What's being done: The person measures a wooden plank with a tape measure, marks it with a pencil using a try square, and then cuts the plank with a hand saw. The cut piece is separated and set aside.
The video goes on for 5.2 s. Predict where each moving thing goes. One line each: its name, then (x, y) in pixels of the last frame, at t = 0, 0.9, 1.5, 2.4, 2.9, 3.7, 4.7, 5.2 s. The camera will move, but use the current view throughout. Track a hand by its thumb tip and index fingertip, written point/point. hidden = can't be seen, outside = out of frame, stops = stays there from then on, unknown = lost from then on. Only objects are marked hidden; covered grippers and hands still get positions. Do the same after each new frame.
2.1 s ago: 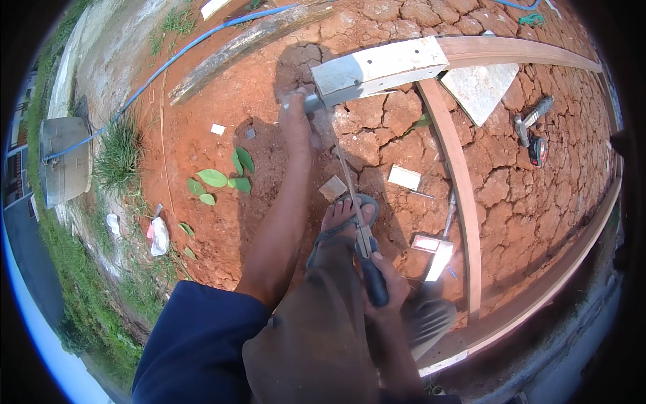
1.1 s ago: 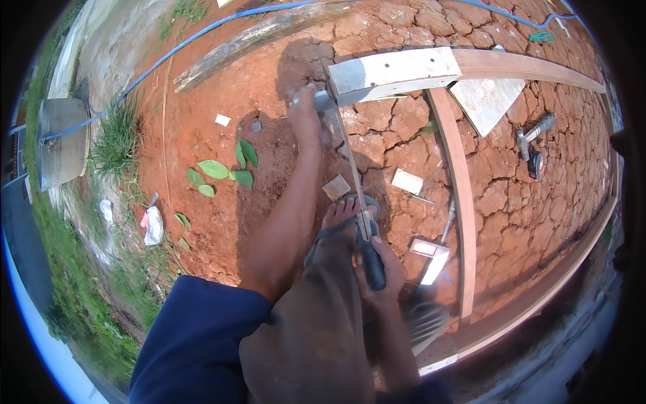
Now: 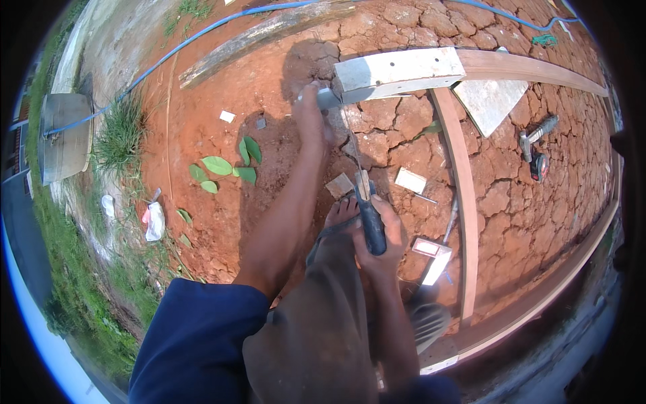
hand saw with dark handle: (358, 165) (371, 201) (370, 194) (370, 191) (371, 216) (385, 205) (377, 129) (354, 139)
small white board offcut: (323, 98) (317, 103) (304, 96) (319, 95) (315, 96) (304, 95) (302, 89) (290, 88)
left hand: (313, 82)/(316, 84) (335, 115)/(307, 74) (321, 105)/(319, 99) (337, 103)/(332, 91) (333, 105)/(328, 91) (320, 102)/(318, 95) (320, 101)/(316, 91) (312, 90)/(305, 86)
right hand: (361, 234)/(379, 206) (374, 280)/(392, 259) (364, 276)/(385, 252) (373, 262)/(389, 238) (366, 285)/(389, 265) (363, 278)/(383, 253) (355, 222)/(375, 187) (353, 228)/(369, 198)

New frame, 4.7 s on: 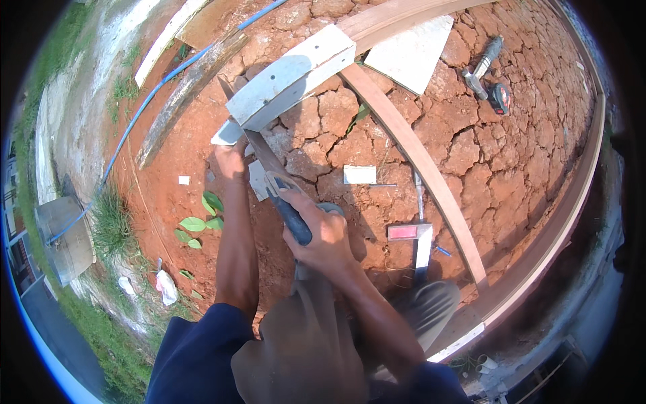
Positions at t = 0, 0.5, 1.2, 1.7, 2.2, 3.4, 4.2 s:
hand saw with dark handle: (266, 160) (277, 169) (382, 151) (418, 151) (424, 137) (523, 170) (517, 181)
try square with red handle: (424, 242) (424, 242) (424, 242) (424, 242) (424, 242) (424, 242) (339, 252)
small white board offcut: (228, 133) (215, 140) (222, 136) stops
left hand: (248, 137)/(242, 128) (234, 132)/(229, 130) (275, 135)/(269, 130) (277, 127)/(284, 126) (327, 126)/(315, 114) (378, 399)/outside (338, 227)/(346, 211)
right hand: (302, 242)/(301, 206) (309, 245)/(308, 215) (429, 300)/(456, 279) (438, 305)/(477, 268) (436, 310)/(479, 266) (486, 211)/(498, 196) (427, 229)/(432, 220)

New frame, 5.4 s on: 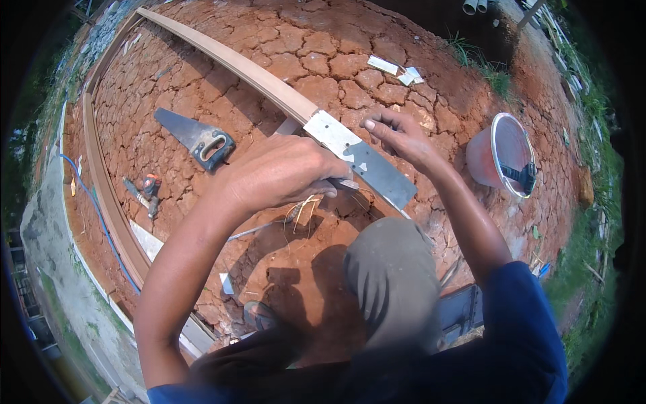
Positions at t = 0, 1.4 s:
try square with red handle: (341, 185) (367, 164)
right hand: (363, 124)/(364, 128) (364, 159)/(370, 122)

